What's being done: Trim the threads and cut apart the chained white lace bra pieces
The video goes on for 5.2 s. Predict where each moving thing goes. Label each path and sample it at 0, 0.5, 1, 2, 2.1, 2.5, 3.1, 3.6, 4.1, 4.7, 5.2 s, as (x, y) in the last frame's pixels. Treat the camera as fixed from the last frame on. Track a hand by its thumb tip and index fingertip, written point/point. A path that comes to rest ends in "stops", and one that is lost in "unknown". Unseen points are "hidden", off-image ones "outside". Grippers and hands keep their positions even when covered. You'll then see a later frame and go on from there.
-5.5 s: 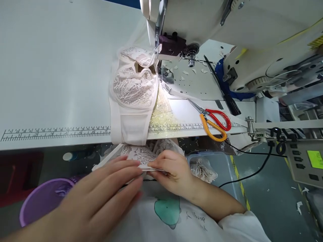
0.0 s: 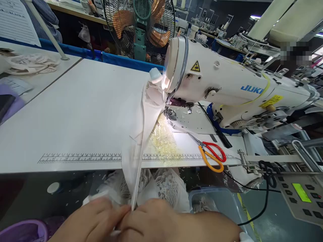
red and orange scissors: (208, 152) (208, 152) (208, 152) (208, 152) (208, 152) (208, 152) (208, 152) (212, 161) (169, 238) (164, 234) (167, 230)
white lace bra piece: (146, 195) (109, 223) (133, 221) (154, 214) (153, 214) (151, 218) (157, 208) (145, 222) (148, 219) (148, 220) (147, 222)
white lace bra piece: (147, 121) (150, 116) (150, 129) stops
right hand: outside (145, 193)/(147, 196) (143, 212)/(151, 214) (145, 199)/(151, 195) (145, 199)/(151, 196) (144, 202)/(147, 199) (174, 174)/(174, 173) (217, 171)/(215, 166) outside outside outside/(177, 238)

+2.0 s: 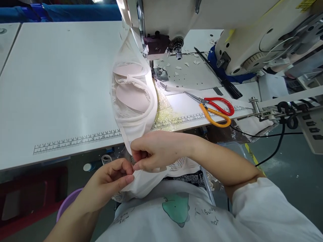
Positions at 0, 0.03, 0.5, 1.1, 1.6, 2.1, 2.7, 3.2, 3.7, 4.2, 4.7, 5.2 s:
red and orange scissors: (211, 109) (211, 109) (211, 109) (211, 109) (214, 118) (173, 191) (168, 190) (170, 187) (167, 186) (170, 175) (209, 160) (217, 154)
white lace bra piece: (151, 178) (151, 178) (150, 182) (155, 173) (142, 186) (146, 183) (146, 184) (144, 186) (145, 186) (153, 207) (157, 178) (165, 170)
left hand: (133, 175)/(128, 181) (132, 176)/(127, 181) (132, 178)/(127, 181) (139, 173)/(143, 174) (125, 186)/(128, 186) (129, 190)/(134, 190) (131, 188)/(135, 191) (132, 190)/(137, 194) (133, 189)/(139, 196) (143, 189)/(144, 176) (135, 178)/(140, 183) (147, 180)/(148, 183)
right hand: (136, 168)/(144, 164) (136, 169)/(143, 164) (136, 171)/(140, 168) (165, 139)/(166, 138) (219, 127)/(217, 122) (173, 229)/(183, 193) (163, 221)/(180, 194) (166, 213)/(180, 190) (160, 207)/(180, 187) (154, 195)/(162, 183) (188, 168)/(193, 165) (203, 157)/(207, 153)

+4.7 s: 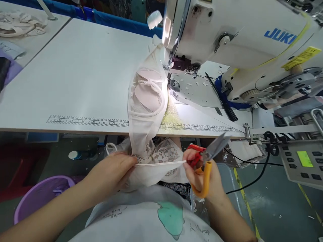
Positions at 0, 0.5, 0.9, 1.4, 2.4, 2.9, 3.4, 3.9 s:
red and orange scissors: (203, 161) (209, 161) (158, 176) (166, 172) (188, 165) (182, 159) (180, 170) (180, 172)
white lace bra piece: (154, 169) (161, 166) (158, 160) (142, 171) (166, 175) (164, 177) (158, 175) (153, 174)
left hand: (133, 165)/(135, 172) (144, 170)/(142, 175) (145, 171)/(147, 177) (120, 162)/(128, 162) (167, 163)/(169, 154) (168, 164)/(159, 176) (165, 158)/(152, 165) (163, 156)/(152, 161)
right hand: (183, 165)/(189, 163) (197, 162)/(201, 159) (167, 176)/(163, 176) (171, 177)/(167, 174) (170, 164)/(179, 162) (168, 162)/(176, 159) (183, 189)/(181, 176) (181, 190)/(184, 179)

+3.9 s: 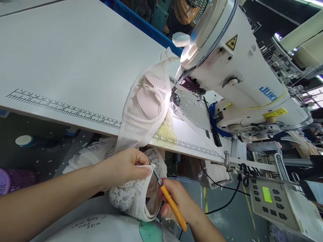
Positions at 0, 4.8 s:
red and orange scissors: (167, 194) (135, 172)
white lace bra piece: (147, 104) (105, 163)
left hand: (152, 173)/(138, 175) (79, 138)/(90, 152)
right hand: (164, 218)/(166, 200) (119, 181)/(126, 175)

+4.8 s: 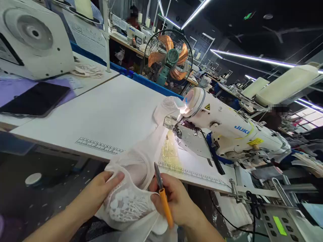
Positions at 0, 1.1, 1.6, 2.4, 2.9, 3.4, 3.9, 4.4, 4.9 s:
red and orange scissors: (163, 193) (127, 193) (136, 188) (142, 186) (152, 176) (150, 179) (158, 168) (163, 228) (156, 221)
white lace bra piece: (132, 192) (127, 186) (169, 222) (152, 216) (157, 210) (158, 213) (156, 213) (147, 205) (145, 207)
white lace bra piece: (166, 113) (161, 127) (166, 138) stops
right hand: (153, 200)/(157, 196) (121, 219)/(125, 211) (136, 202)/(141, 205) (152, 194)/(158, 189) (155, 185)/(165, 181) (157, 187)/(165, 183) (156, 189)/(165, 180) outside/(170, 237) outside/(162, 229)

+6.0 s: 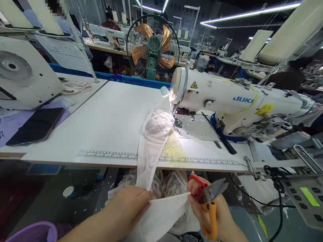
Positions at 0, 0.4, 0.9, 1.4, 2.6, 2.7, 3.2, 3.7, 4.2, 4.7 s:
red and orange scissors: (208, 198) (207, 191) (180, 214) (184, 211) (195, 187) (195, 188) (196, 183) (190, 207) (188, 210) (188, 211)
white lace bra piece: (161, 214) (168, 207) (156, 217) (151, 210) (179, 218) (179, 219) (172, 211) (166, 210) (164, 212) (162, 212)
left hand: (147, 203)/(149, 210) (144, 208)/(140, 218) (149, 212)/(146, 219) (135, 197)/(131, 208) (180, 198)/(181, 194) (181, 199)/(181, 193) (181, 195)/(177, 202) (173, 190)/(166, 195) (170, 190)/(163, 194) (170, 191)/(164, 194)
right hand: (189, 195)/(192, 199) (201, 189)/(198, 182) (172, 219)/(178, 218) (174, 214)/(182, 216) (180, 196)/(183, 190) (180, 197)/(183, 191) (180, 191)/(187, 189) (193, 227)/(192, 216) (189, 234)/(192, 218) (185, 227)/(192, 222)

